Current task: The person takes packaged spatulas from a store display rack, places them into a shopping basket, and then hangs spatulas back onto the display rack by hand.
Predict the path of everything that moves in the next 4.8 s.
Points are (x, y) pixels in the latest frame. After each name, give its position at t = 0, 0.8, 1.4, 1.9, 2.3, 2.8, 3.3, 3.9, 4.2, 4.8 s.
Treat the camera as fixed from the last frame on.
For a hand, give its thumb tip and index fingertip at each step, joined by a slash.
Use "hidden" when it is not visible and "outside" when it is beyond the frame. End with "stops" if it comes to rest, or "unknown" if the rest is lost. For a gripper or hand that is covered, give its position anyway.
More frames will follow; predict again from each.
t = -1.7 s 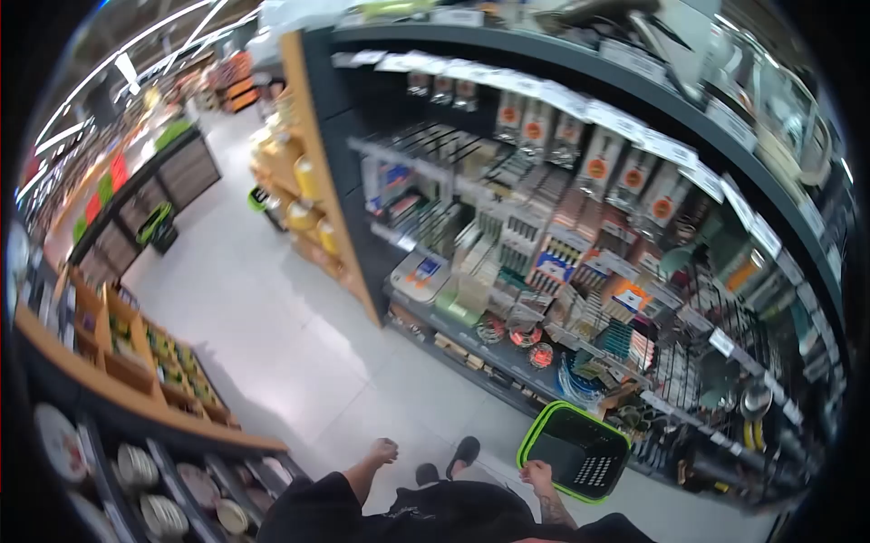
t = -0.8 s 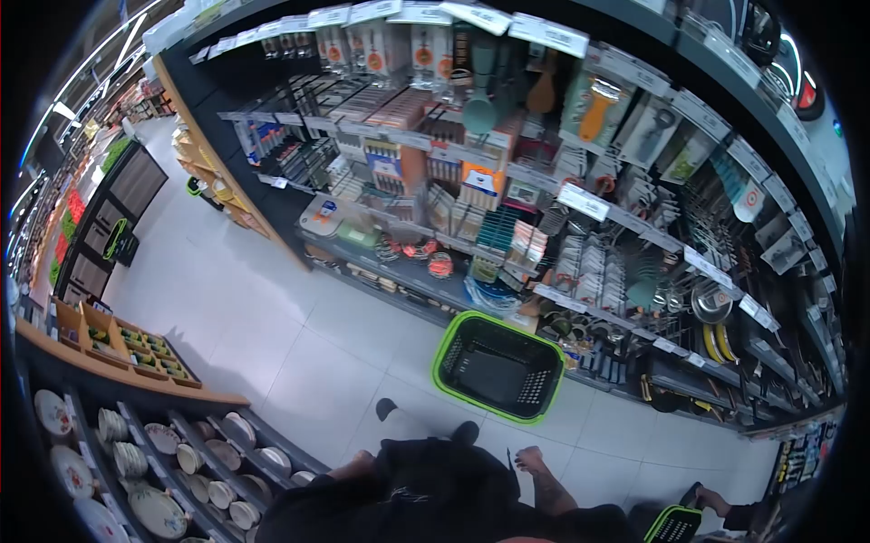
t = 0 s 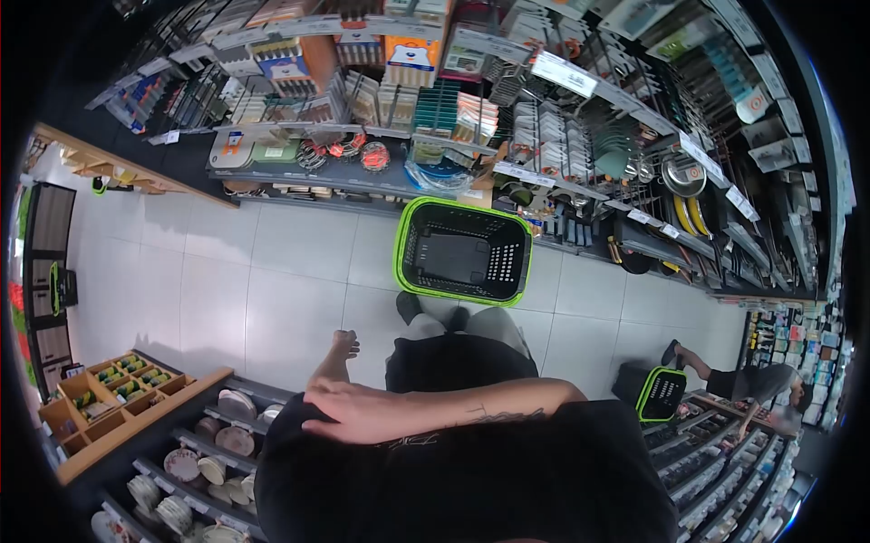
bunch of packaged green spatulas: outside outside outside outside outside outside outside outside (248, 35) (258, 35)
left hand: (354, 334)/(355, 337) (363, 347)/(365, 349) (322, 282)/(324, 286) (286, 220)/(291, 218) (354, 3)/outside outside outside (366, 49)/(360, 20) (327, 82)/(320, 55) (320, 98)/(311, 70)
right hand: (308, 429)/(314, 409) (285, 422)/(291, 410) (298, 434)/(294, 420) (292, 314)/(276, 301) outside outside outside (389, 47)/(393, 6) (355, 75)/(355, 24) (368, 88)/(360, 60)

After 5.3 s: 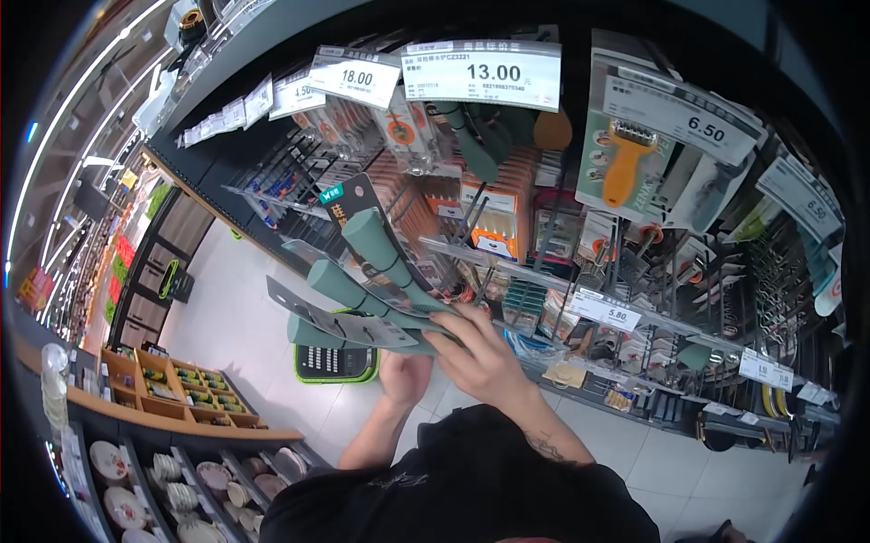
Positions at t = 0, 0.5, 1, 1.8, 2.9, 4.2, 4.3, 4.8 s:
black shopping basket with green rim: (336, 356) (336, 356) (336, 356) (351, 356) (406, 383) (414, 379) stops
bunch of packaged green spatulas: (367, 282) (318, 356) (413, 389) (433, 388) (417, 382) (434, 392) stops
left hand: (411, 348)/(412, 301) (360, 394)/(367, 364) (419, 403)/(436, 412) (380, 368)/(378, 365) (452, 417)/(444, 403) (364, 381)/(368, 376) (369, 363)/(374, 357) (438, 205)/(446, 182)
right hand: (443, 354)/(434, 333) (375, 396)/(366, 382) (429, 391)/(435, 390) (439, 387)/(447, 391) (424, 389)/(426, 384) (368, 365)/(371, 359) (364, 348)/(367, 339) (483, 201)/(500, 174)

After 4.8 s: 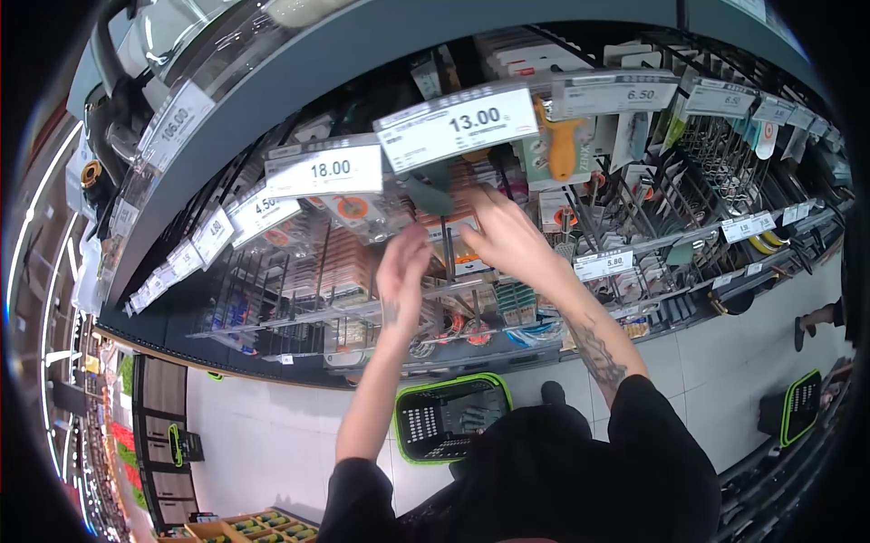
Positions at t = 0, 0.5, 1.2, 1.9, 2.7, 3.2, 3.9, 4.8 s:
bunch of packaged green spatulas: (428, 187) (422, 184) (394, 223) (370, 269) (322, 355) (314, 370) (313, 420) (327, 425)
left hand: (423, 252)/(416, 229) (425, 200)/(420, 185) (435, 260)/(428, 238) (424, 335)/(420, 301) (387, 399)/(381, 367) (332, 415)/(326, 380) (305, 412)/(316, 394) (318, 421)/(326, 409)
right hand: (462, 229)/(463, 198) (439, 201)/(436, 172) (453, 257)/(455, 236) (444, 340)/(446, 316) (399, 396)/(395, 380) (380, 394)/(381, 377) (385, 440)/(361, 439) (396, 435)/(375, 424)

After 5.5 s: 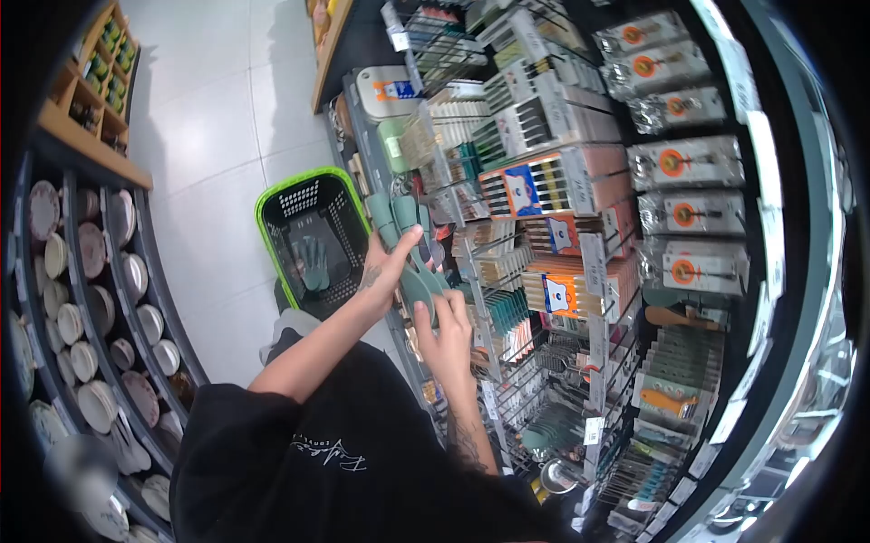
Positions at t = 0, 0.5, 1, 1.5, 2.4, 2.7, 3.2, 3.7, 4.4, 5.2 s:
bunch of packaged green spatulas: (406, 247) (359, 278) (327, 241) (331, 255) hidden hidden hidden hidden hidden hidden
bunch of packaged green spatulas: (665, 294) (665, 294) (665, 294) (665, 294) (665, 294) (665, 294) (658, 269) (659, 272) (667, 309) (648, 344)
left hand: (418, 229)/(404, 228) (315, 321)/(305, 314) (300, 334)/(291, 305) (299, 322)/(290, 295) (250, 352)/(244, 347) (298, 316)/(293, 317) (503, 366)/(502, 362) (526, 396)/(528, 393) (563, 393)/(568, 394) (623, 404)/(655, 330)
right hand: (419, 307)/(428, 295) (371, 287)/(368, 299) (331, 246)/(332, 256) (339, 268)/(337, 272) (445, 339)/(433, 335) (630, 351)/(632, 339) (653, 283)/(672, 286) (660, 277)/(672, 270) (648, 337)/(652, 322) (599, 396)/(614, 381)

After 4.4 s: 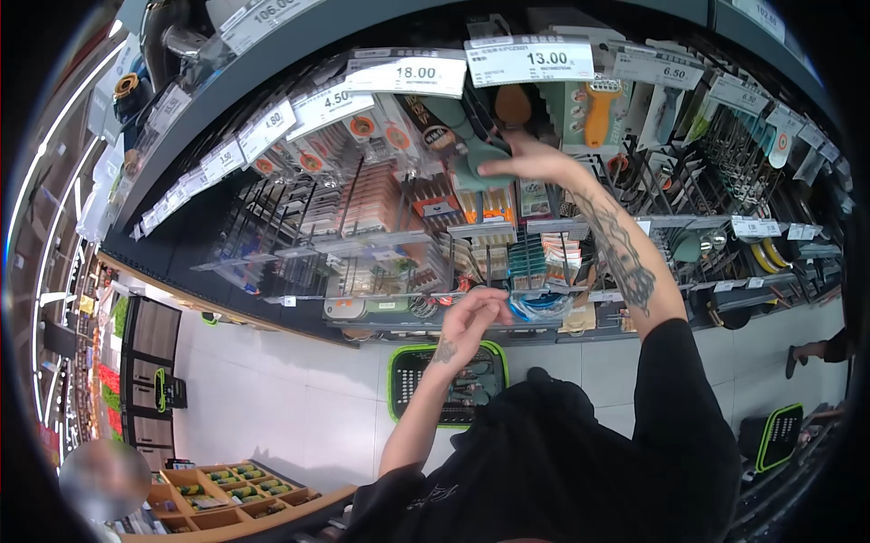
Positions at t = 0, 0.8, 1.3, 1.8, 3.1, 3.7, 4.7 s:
bunch of packaged green spatulas: (458, 138) (410, 239) (377, 327) (366, 337) (357, 351) (358, 350) (457, 392)
left hand: (494, 307)/(505, 296) (441, 297)/(375, 254) (371, 319)/(387, 292) (347, 339)/(371, 302) (345, 336)/(368, 318) (343, 339)/(361, 339) (506, 440)/(493, 437)
right hand: (480, 170)/(481, 150) (469, 295)/(472, 262) (430, 393)/(414, 332) (425, 382)/(412, 341) (427, 369)/(399, 373) (419, 382)/(403, 363) (465, 384)/(472, 382)

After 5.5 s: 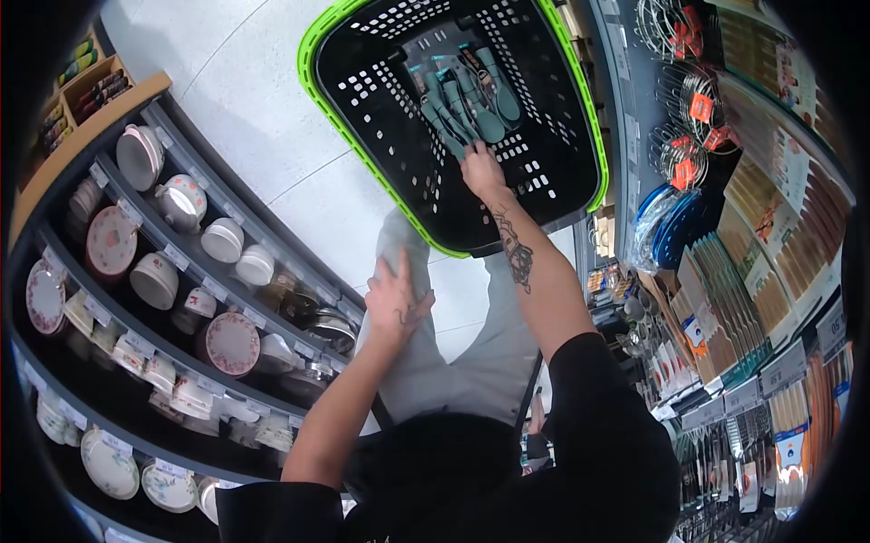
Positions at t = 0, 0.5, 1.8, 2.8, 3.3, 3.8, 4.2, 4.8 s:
left hand: (426, 300)/(401, 250) (421, 294)/(404, 262) (558, 440)/(559, 411) (500, 406)/(498, 384) (518, 412)/(508, 387) (622, 510)/(637, 487) outside unknown
right hand: (464, 162)/(468, 152) (570, 394)/(568, 379) unknown

